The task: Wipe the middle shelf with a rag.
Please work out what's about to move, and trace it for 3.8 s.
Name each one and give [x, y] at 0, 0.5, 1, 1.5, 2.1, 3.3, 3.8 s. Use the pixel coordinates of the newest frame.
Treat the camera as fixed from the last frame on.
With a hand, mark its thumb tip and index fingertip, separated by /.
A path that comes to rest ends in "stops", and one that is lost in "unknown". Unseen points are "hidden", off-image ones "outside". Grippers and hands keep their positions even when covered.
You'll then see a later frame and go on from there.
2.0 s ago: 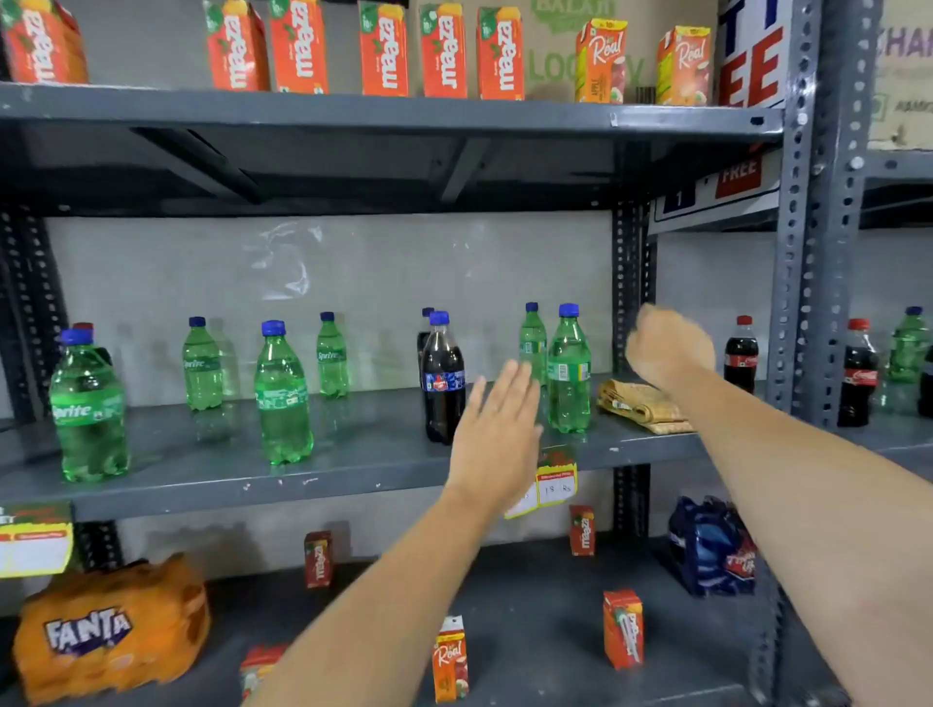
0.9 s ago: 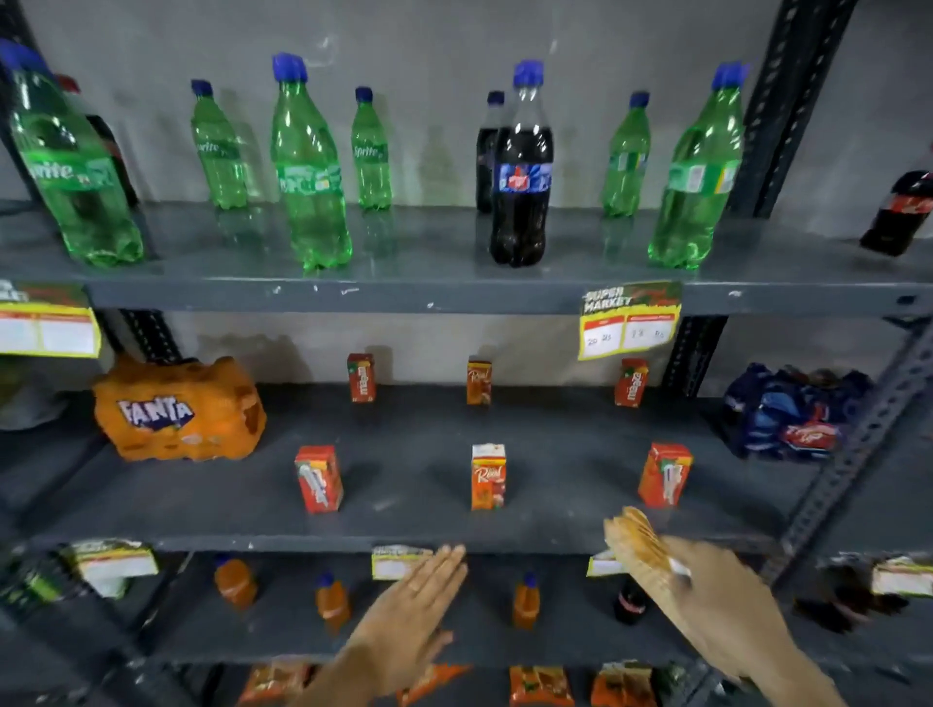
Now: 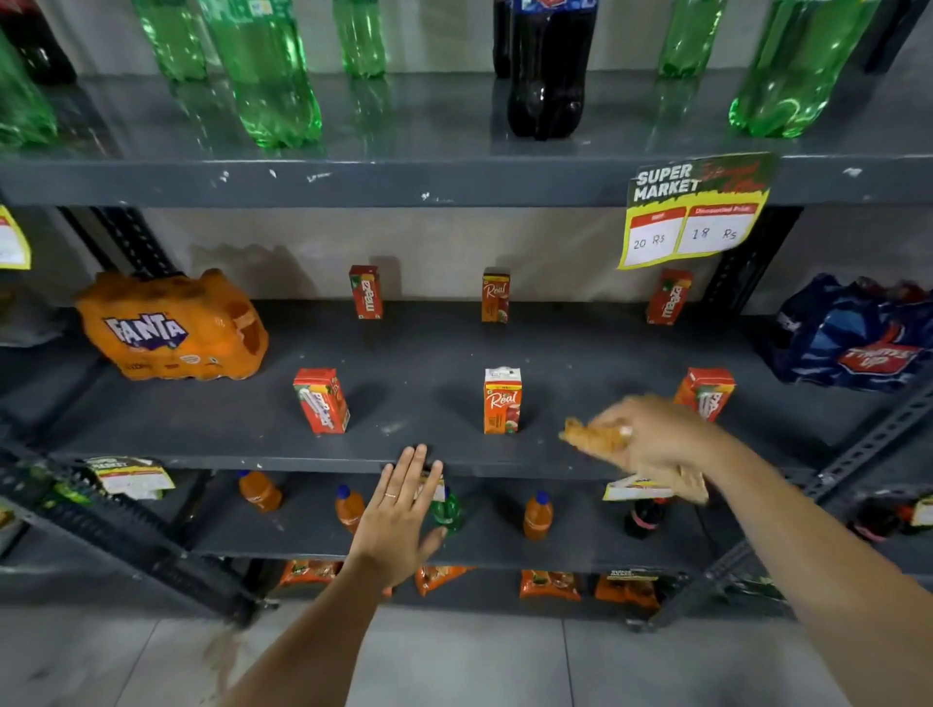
yellow-orange checked rag: [601, 440] [564, 430] [560, 386] [461, 496] [376, 457] [374, 337] [344, 471]
left hand: [442, 533]/[432, 464] [446, 525]/[434, 461] [441, 521]/[432, 460] [366, 514]/[366, 460] [338, 516]/[352, 463] [282, 504]/[286, 449] [261, 500]/[266, 447]
right hand: [615, 453]/[586, 438] [605, 453]/[549, 434] [586, 397]/[572, 379] [454, 465]/[452, 481] [398, 482]/[390, 462] [400, 361]/[401, 348] [379, 480]/[373, 477]

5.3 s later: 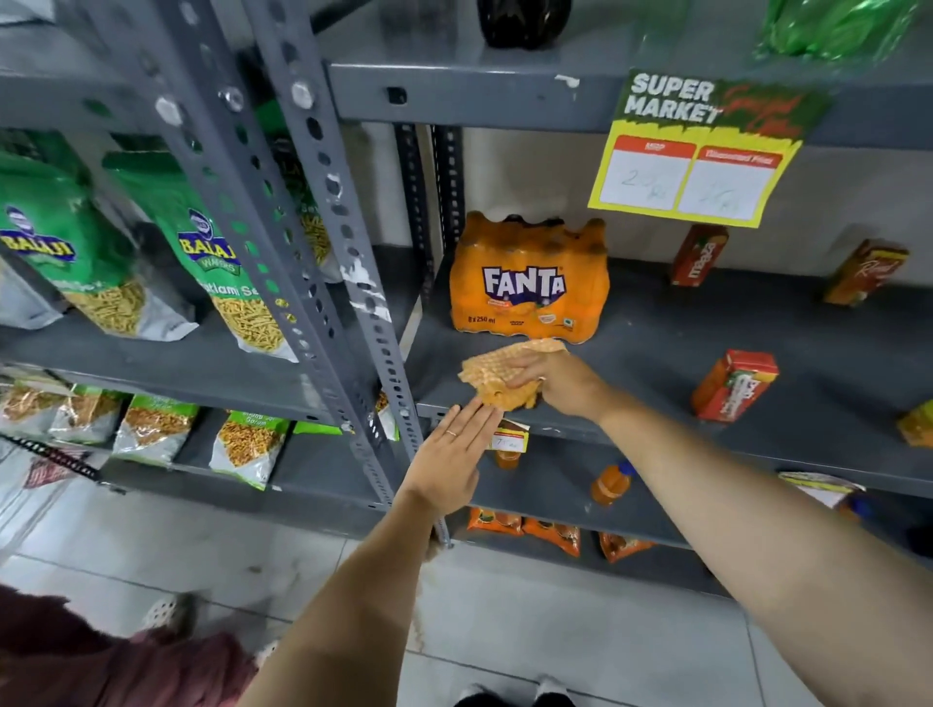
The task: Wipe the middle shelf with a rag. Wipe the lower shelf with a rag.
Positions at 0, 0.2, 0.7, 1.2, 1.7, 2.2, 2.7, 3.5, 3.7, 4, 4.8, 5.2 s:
yellow-orange checked rag: [503, 373] [558, 406] [550, 360] [583, 442] [618, 387] [647, 342] [693, 532] [671, 322] [730, 333] [809, 438] [755, 285] [801, 384]
left hand: [472, 464]/[494, 408] [466, 462]/[492, 406] [468, 463]/[490, 403] [490, 474]/[496, 409] [505, 486]/[506, 410] [513, 491]/[509, 413] [578, 458]/[579, 409] [627, 431]/[611, 389] stops
right hand: [552, 386]/[514, 384] [609, 424]/[561, 416] [580, 347]/[542, 338] [646, 469]/[600, 455] [635, 266]/[643, 248] [618, 359]/[626, 347] [728, 529]/[723, 537] [721, 343]/[681, 337] [768, 366]/[722, 345] [858, 478]/[802, 460] [756, 298]/[760, 280] [831, 425]/[793, 404]

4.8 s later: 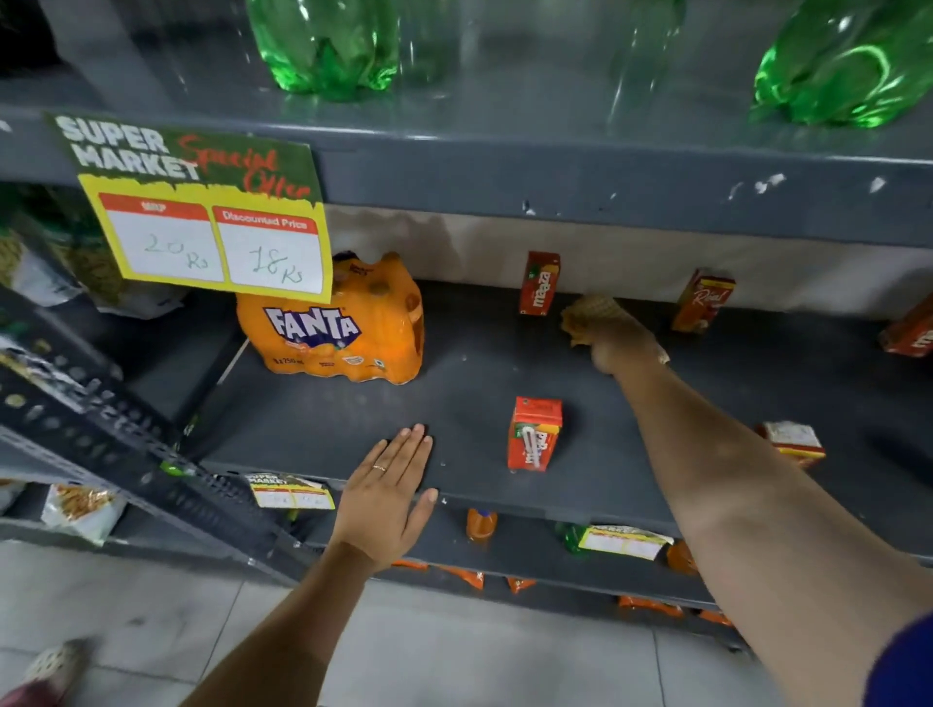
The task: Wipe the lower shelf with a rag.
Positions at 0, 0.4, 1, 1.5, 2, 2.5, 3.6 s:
yellow-orange checked rag: [590, 318] [613, 431] [629, 379] [622, 525] [810, 682] [697, 330] [842, 572]
left hand: [429, 485]/[422, 443] [431, 487]/[421, 444] [431, 488]/[422, 439] [523, 573]/[528, 503] [662, 484]/[639, 424] [652, 480]/[622, 432] [648, 479]/[619, 435]
right hand: [587, 333]/[599, 312] [635, 478]/[609, 450] [654, 416]/[655, 391] [680, 567]/[645, 533] [839, 664]/[831, 693] [739, 344]/[697, 327] outside/[831, 565]

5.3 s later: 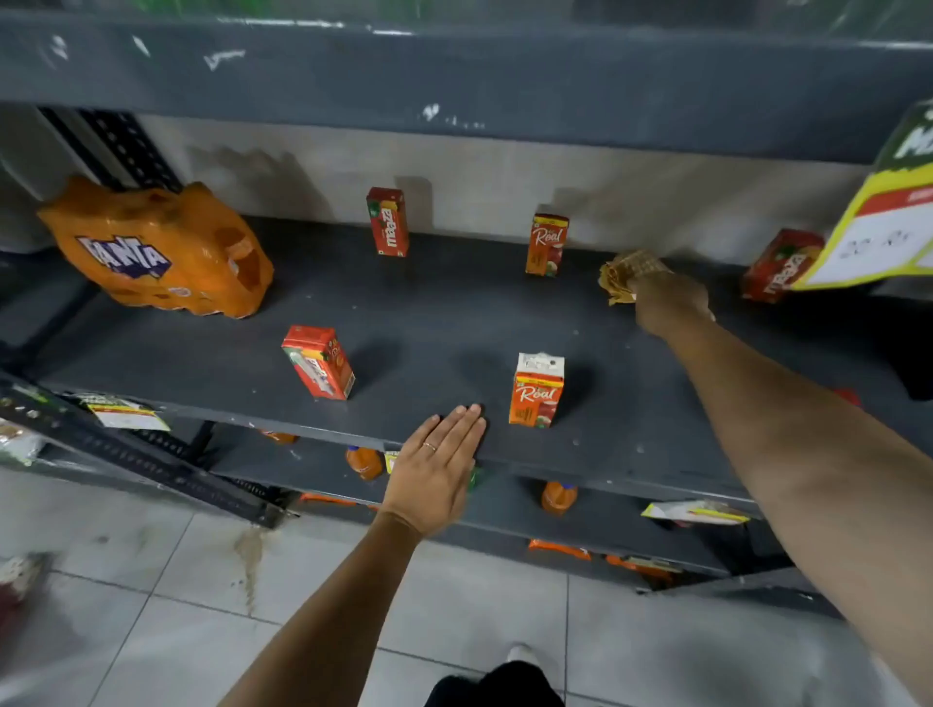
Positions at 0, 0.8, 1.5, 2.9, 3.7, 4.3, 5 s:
yellow-orange checked rag: [631, 276] [702, 431] [734, 513] [863, 404] [907, 461] [732, 362] [716, 447]
left hand: [467, 462]/[475, 421] [585, 522]/[609, 485] [679, 465]/[683, 419] [671, 457]/[669, 410] [662, 478]/[650, 424] [641, 503]/[634, 443] [640, 503]/[633, 441]
right hand: [653, 303]/[644, 283] [749, 467]/[712, 434] [789, 579]/[746, 537] [890, 460]/[848, 432] [903, 489]/[901, 477] [736, 415]/[715, 375] [729, 501]/[704, 440]

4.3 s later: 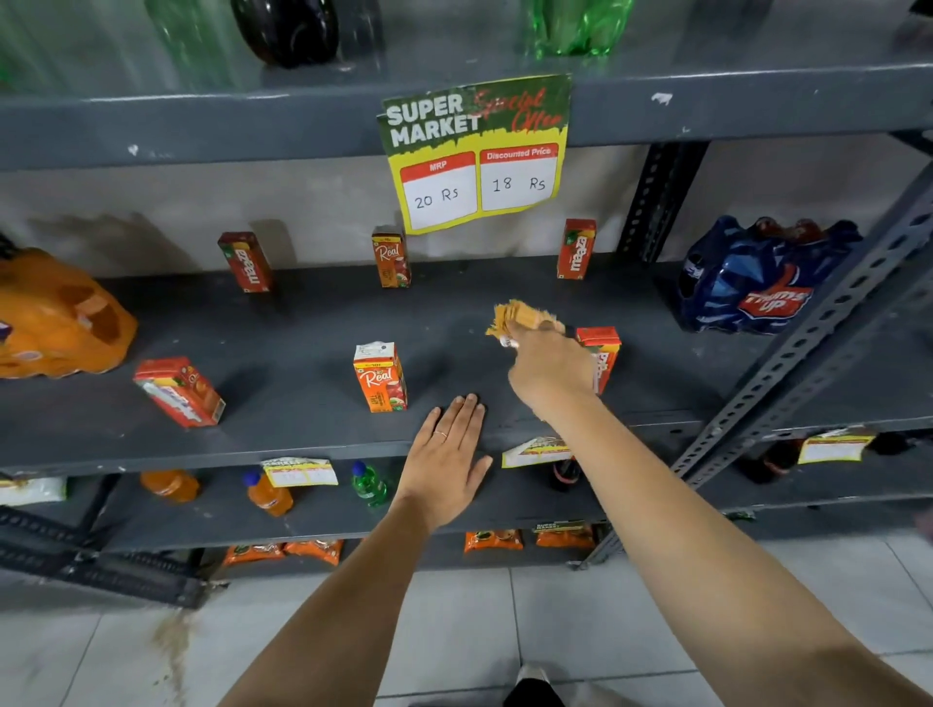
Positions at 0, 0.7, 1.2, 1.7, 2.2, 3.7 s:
yellow-orange checked rag: [520, 321] [530, 391] [661, 353] [532, 472] [483, 374] [231, 467]
left hand: [487, 452]/[477, 405] [486, 453]/[476, 404] [488, 452]/[475, 405] [483, 454]/[473, 411] [442, 487]/[439, 438] [128, 502]/[118, 455]
right hand: [529, 360]/[515, 334] [543, 430]/[524, 389] [671, 385]/[680, 372] [515, 448]/[516, 445] [488, 413]/[470, 394] [262, 484]/[252, 482]

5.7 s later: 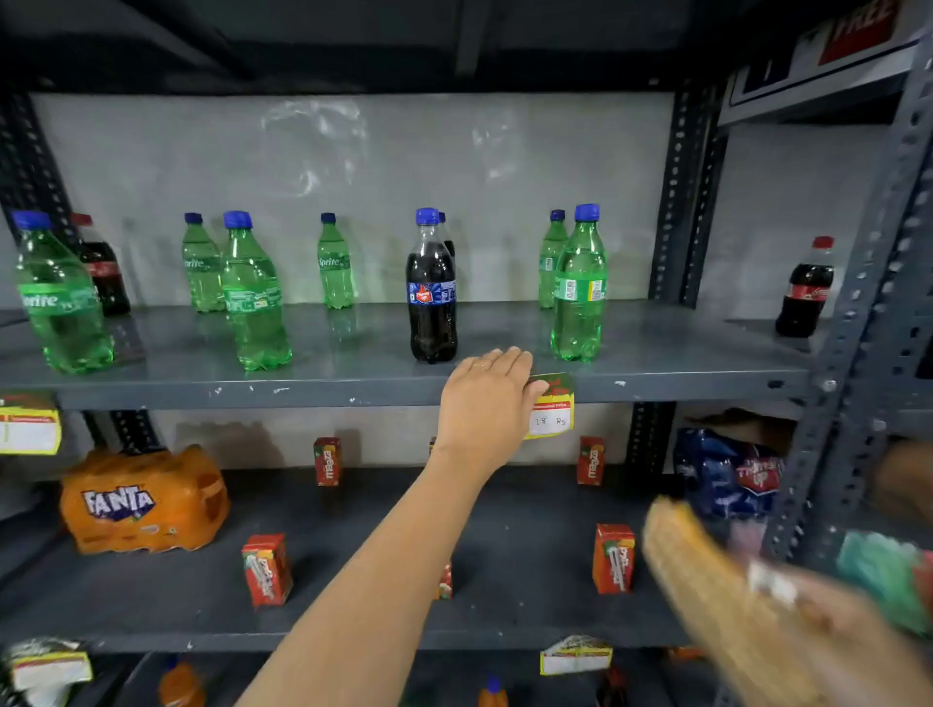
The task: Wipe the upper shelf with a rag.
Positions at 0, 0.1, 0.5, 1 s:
yellow-orange checked rag: hidden hidden [633, 330] [669, 330]

